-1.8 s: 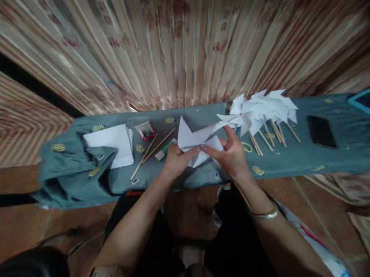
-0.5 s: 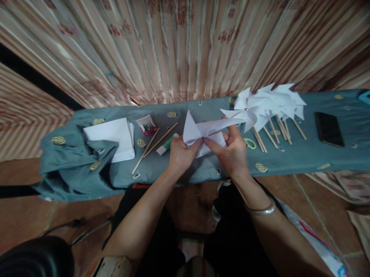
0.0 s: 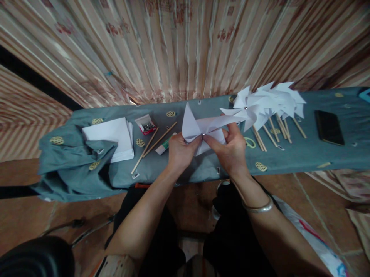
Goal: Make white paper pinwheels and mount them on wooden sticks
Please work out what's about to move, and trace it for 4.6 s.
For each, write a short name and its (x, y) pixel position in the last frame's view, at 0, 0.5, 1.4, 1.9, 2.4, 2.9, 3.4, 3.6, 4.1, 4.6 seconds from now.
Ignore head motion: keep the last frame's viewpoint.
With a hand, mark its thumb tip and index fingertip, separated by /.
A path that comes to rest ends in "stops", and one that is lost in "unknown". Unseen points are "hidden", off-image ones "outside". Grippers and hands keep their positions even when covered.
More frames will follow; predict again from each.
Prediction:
white paper pinwheel: (203, 133) (201, 134) (201, 138) (200, 138) (200, 138) (196, 138) (198, 139) (202, 142) (206, 146) (204, 146)
silver thumbtack: (203, 135) (202, 137) (202, 139) (201, 139) (200, 140) (196, 138) (200, 140) (203, 144) (207, 149) (206, 149)
left hand: (201, 137)/(200, 136) (200, 138)/(198, 137) (200, 140)/(196, 143) (198, 140)/(195, 141) (201, 142)/(196, 142) (196, 139)/(191, 138) (199, 141)/(194, 139) (202, 145)/(196, 144) (206, 149)/(200, 151) (206, 149)/(200, 151)
right hand: (204, 137)/(216, 117) (202, 138)/(213, 121) (201, 140)/(213, 121) (201, 140)/(211, 123) (200, 140)/(210, 125) (221, 130)/(223, 122) (212, 140)/(218, 123) (210, 149)/(209, 144) (206, 154)/(210, 150) (205, 152)/(208, 148)

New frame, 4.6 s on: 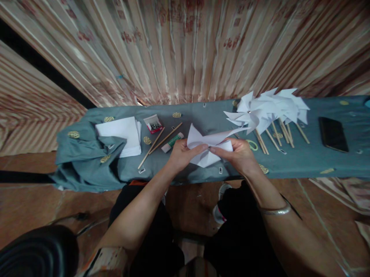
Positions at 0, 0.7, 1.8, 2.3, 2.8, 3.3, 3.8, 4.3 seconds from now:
white paper pinwheel: (208, 144) (210, 157) (223, 156) (225, 161) (226, 164) (225, 164) (224, 163) (215, 153)
wooden stick: (151, 148) (154, 140) (200, 148) (204, 148) (204, 149) (203, 149) (204, 150) hidden
silver thumbtack: (209, 147) hidden hidden hidden hidden hidden hidden (217, 149)
left hand: (210, 146)/(204, 149) (158, 136)/(160, 136) (206, 147)/(205, 148) (210, 151)/(209, 151) (209, 151)/(209, 152) (208, 151)/(208, 152) (208, 153)/(210, 152) (210, 154)/(207, 156)
right hand: (209, 149)/(212, 147) (212, 160)/(211, 162) (224, 154)/(220, 152) (226, 156)/(224, 152) (227, 162)/(226, 154) (224, 165)/(225, 154) (226, 159)/(224, 155) (218, 150)/(218, 151)

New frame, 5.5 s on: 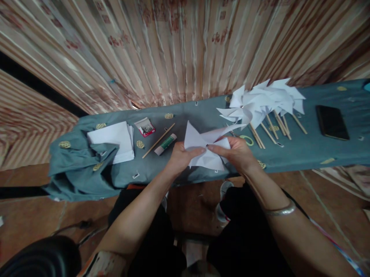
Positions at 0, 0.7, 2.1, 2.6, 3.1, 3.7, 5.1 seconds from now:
white paper pinwheel: (206, 146) (202, 142) (193, 137) (189, 137) (197, 139) (199, 140) (204, 144)
left hand: (208, 151)/(202, 149) (202, 145)/(198, 141) (191, 139)/(187, 137) (190, 140)/(186, 137) (198, 144)/(194, 139) (201, 145)/(196, 141) (205, 147)/(199, 144)
right hand: (205, 149)/(211, 147) (222, 134)/(219, 131) (225, 136)/(226, 136) (215, 142)/(212, 133) (207, 146)/(208, 145) (207, 145)/(207, 147) (211, 144)/(210, 143)

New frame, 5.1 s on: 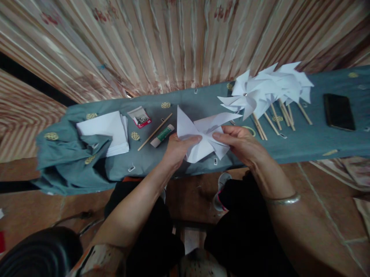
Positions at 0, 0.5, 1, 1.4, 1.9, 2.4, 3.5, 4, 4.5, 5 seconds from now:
white paper pinwheel: (203, 135) (203, 137) (204, 138) (202, 135) (195, 128) (201, 129) (204, 130) (200, 129) (199, 144) (201, 147)
left hand: (204, 139)/(197, 135) (203, 140)/(197, 138) (205, 141)/(200, 140) (203, 137)/(197, 135) (198, 128)/(192, 127) (203, 130)/(197, 127) (208, 131)/(201, 129) (201, 130)/(196, 129) (188, 145)/(183, 125) (194, 162)/(201, 161)
right hand: (211, 135)/(209, 134) (202, 140)/(206, 138) (204, 140)/(208, 140) (204, 136)/(207, 135) (222, 136)/(213, 129) (212, 139)/(209, 138) (211, 136)/(211, 138) (211, 142)/(211, 141) (213, 156)/(211, 158) (206, 163)/(204, 166)

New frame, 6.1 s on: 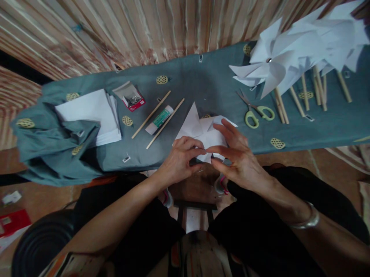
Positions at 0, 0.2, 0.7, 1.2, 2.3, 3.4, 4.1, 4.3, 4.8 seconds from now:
left hand: (204, 166)/(208, 156) (203, 163)/(207, 156) (200, 150)/(204, 139) (199, 147)/(204, 145) (200, 147)/(204, 146) (200, 146)/(205, 147) (189, 137)/(195, 134) (172, 134)/(181, 131) (177, 137)/(180, 127)
right hand: (211, 158)/(206, 156) (213, 158)/(209, 161) (207, 143)/(209, 147) (210, 140)/(206, 137) stops

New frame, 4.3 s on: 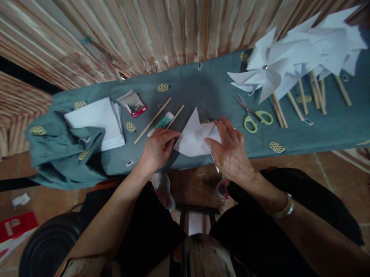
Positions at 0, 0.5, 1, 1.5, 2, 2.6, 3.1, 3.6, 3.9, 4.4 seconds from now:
white paper pinwheel: (198, 136) (198, 137) (200, 136) (205, 138) (206, 137) stops
left hand: (173, 139)/(181, 136) (177, 142)/(181, 132) (189, 136)/(192, 136) (202, 135)/(202, 138) stops
right hand: (210, 145)/(206, 143) (211, 146)/(206, 143) (211, 146)/(205, 143) (213, 148)/(204, 143) (214, 148)/(204, 142) (212, 146)/(203, 141) (212, 146)/(204, 140) (206, 149)/(210, 154) stops

